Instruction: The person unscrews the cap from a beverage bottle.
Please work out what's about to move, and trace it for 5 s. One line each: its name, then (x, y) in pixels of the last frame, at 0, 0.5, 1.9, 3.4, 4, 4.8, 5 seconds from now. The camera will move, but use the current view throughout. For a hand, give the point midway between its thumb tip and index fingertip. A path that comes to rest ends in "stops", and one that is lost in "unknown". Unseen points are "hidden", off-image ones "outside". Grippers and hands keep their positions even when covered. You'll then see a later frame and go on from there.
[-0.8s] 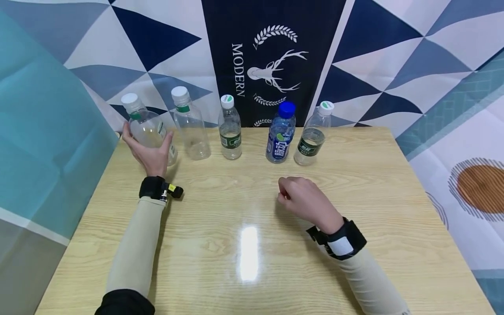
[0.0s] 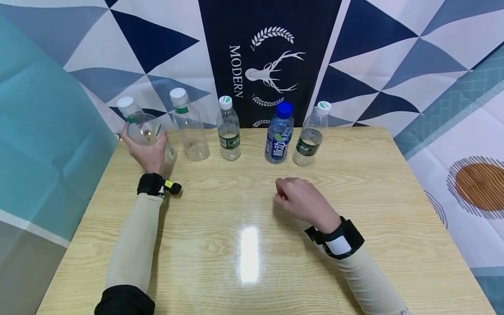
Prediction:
large clear plastic bottle with green neck band: (147, 135) (161, 160) (250, 183) stops
white bottle cap: (126, 104) (145, 121) hidden (297, 170) stops
left hand: (155, 126) (171, 145) (272, 180) (269, 178) stops
right hand: (288, 196) (286, 196) (309, 171) (302, 164) (303, 166) (304, 161) (303, 167)

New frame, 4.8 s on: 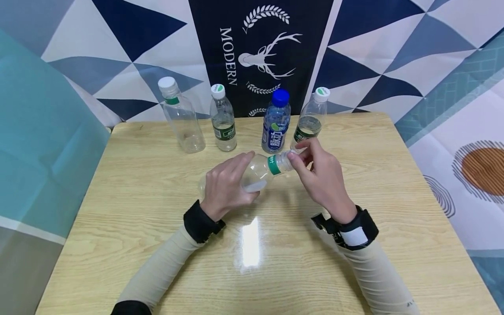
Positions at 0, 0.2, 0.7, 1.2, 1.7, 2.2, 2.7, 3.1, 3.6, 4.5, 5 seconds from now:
large clear plastic bottle with green neck band: (243, 175) (243, 175) (243, 174) (243, 176) (243, 176) (242, 175) (249, 177) (253, 178) (253, 179) (243, 167) (230, 166)
white bottle cap: (293, 158) (292, 159) (293, 158) (296, 156) (293, 158) (296, 161) (337, 179) (343, 192) (341, 188) stops
left hand: (265, 171) (265, 171) (264, 172) (265, 172) (265, 172) (265, 172) (269, 176) (270, 177) (269, 178) (256, 164) (244, 163)
right hand: (302, 153) (301, 158) (299, 156) (299, 153) (300, 157) (303, 163) (343, 181) (351, 192) (351, 195) (286, 171) (285, 172)

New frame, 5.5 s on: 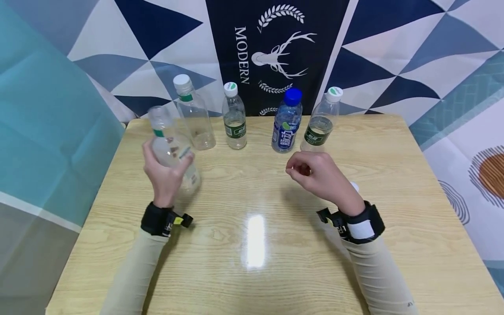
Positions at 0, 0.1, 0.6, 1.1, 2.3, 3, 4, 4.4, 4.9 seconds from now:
large clear plastic bottle with green neck band: (174, 155) (165, 145) (157, 125) stops
large clear plastic bottle with green neck band: (195, 117) (195, 117) (195, 117) (195, 117) (195, 117) (195, 116) (192, 129) (203, 149) (236, 163)
white bottle cap: (182, 81) (182, 81) (182, 81) (182, 81) (182, 81) (182, 82) (178, 97) (203, 117) (260, 139)
left hand: (186, 144) (175, 138) (162, 119) (163, 114) (201, 133) (201, 113) (200, 123) (214, 143) (245, 159)

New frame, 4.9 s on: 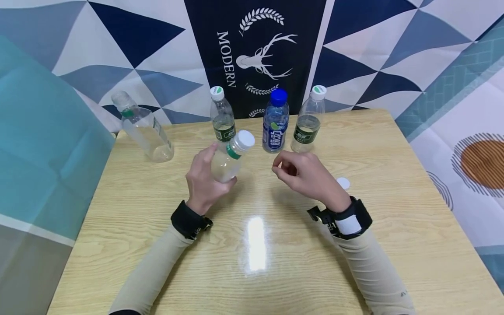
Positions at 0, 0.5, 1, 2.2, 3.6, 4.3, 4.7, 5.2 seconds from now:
large clear plastic bottle with green neck band: (224, 165) (242, 170) stops
white bottle cap: (246, 140) (281, 153) hidden hidden (288, 154) stops
left hand: (234, 161) (258, 168) stops
right hand: (282, 169) (299, 150) (298, 158) (304, 157) (295, 151) (298, 154) (295, 150) (295, 146)

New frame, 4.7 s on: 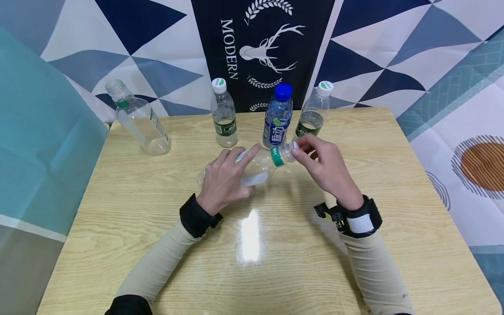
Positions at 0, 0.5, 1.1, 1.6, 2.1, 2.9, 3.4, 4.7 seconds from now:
white bottle cap: (295, 150) (296, 151) (294, 147) (296, 151) (295, 148) (322, 148) (366, 175) (360, 178)
right hand: (301, 147) (301, 144) (301, 145) (302, 143) (303, 145) (328, 149) (373, 176) (358, 173)

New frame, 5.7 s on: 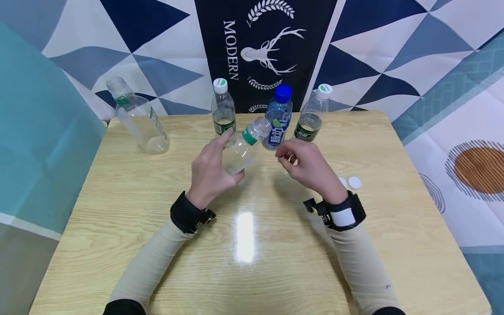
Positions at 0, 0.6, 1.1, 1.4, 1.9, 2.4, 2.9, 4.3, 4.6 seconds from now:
large clear plastic bottle with green neck band: (237, 153) (186, 132) (185, 115) stops
small water bottle with dark green label: (224, 114) (224, 114) (224, 114) (224, 114) (224, 114) (224, 114) (224, 114) (234, 111) (238, 121)
left hand: (246, 151) (196, 127) (194, 112) (195, 111) (194, 113) (205, 132) (233, 126) (245, 113) (248, 126)

